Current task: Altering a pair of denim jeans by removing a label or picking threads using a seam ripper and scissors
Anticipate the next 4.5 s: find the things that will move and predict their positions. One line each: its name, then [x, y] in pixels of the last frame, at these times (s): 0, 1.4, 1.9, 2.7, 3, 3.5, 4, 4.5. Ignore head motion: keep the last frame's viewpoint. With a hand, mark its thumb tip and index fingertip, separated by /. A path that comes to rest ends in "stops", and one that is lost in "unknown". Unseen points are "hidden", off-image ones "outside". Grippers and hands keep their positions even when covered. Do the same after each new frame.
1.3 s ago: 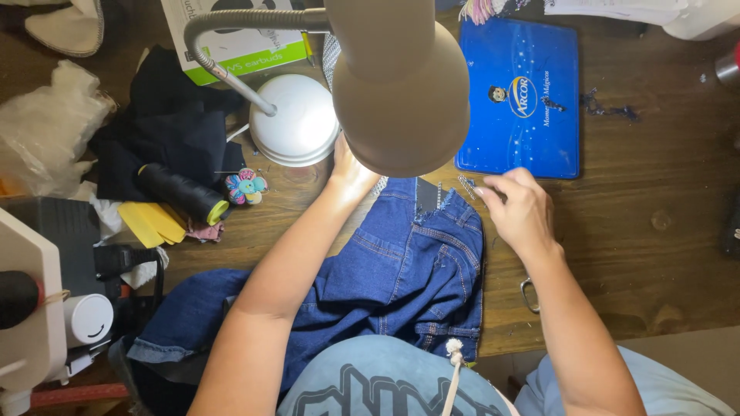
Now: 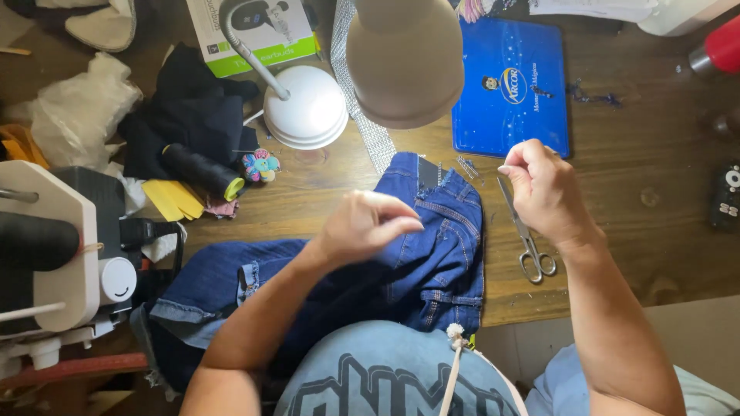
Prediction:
left hand: [420, 220]/[421, 216] [437, 228]/[440, 230] [430, 240]/[431, 237] [481, 222]/[484, 216] [472, 227]/[475, 203] [482, 233]/[481, 225] [472, 198]/[472, 188] [468, 220]/[458, 218]
right hand: [502, 167]/[509, 168] [458, 230]/[434, 242] [500, 209]/[488, 204] [542, 179]/[526, 175] [546, 172]/[528, 169] [541, 174]/[526, 172] [493, 206]/[485, 201] [494, 197]/[482, 199]

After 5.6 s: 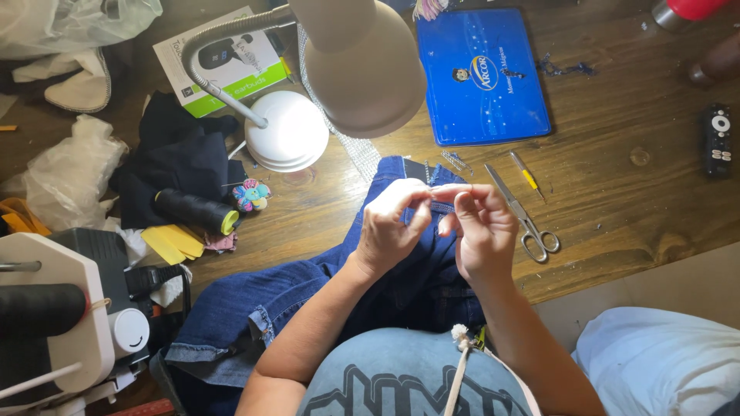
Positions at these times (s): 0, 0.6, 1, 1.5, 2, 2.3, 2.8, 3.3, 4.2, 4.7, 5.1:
blue denim jeans: [372, 283] [372, 283] [372, 283] [372, 283] [373, 272] [377, 262] stops
sewing needle with thread: hidden [486, 168] [541, 112] [578, 71] [559, 110] [486, 137] [413, 163] stops
left hand: [432, 195]/[434, 194] [416, 211]/[415, 210] [417, 222]/[416, 227] [412, 226]/[409, 232] [391, 169]/[378, 135] [401, 160]/[392, 147] [395, 161]/[389, 148] [397, 164]/[392, 148] [405, 166]/[398, 146] stops
right hand: [463, 189]/[452, 191] [515, 146]/[495, 147] [522, 136]/[518, 135] [553, 100]/[544, 109] [538, 134]/[536, 123] [450, 165]/[448, 156] [418, 164]/[416, 158] [418, 165]/[415, 158] [418, 165]/[416, 158] [414, 166]/[415, 161] [418, 169]/[416, 160]

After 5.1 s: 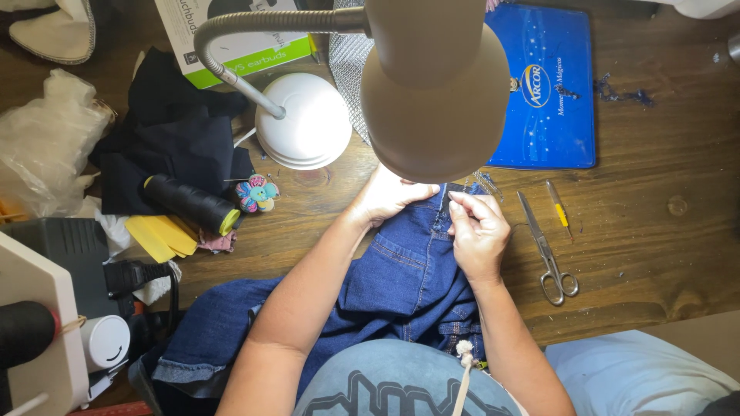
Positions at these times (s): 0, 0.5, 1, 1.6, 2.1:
left hand: [439, 189]/[431, 160] [442, 191]/[435, 161] [453, 193]/[442, 155] [450, 192]/[447, 175] [436, 231]/[449, 220]
right hand: [456, 201]/[455, 190] [453, 196]/[450, 188] [448, 182]/[456, 171] [349, 266]/[325, 266] [402, 278]/[393, 275]

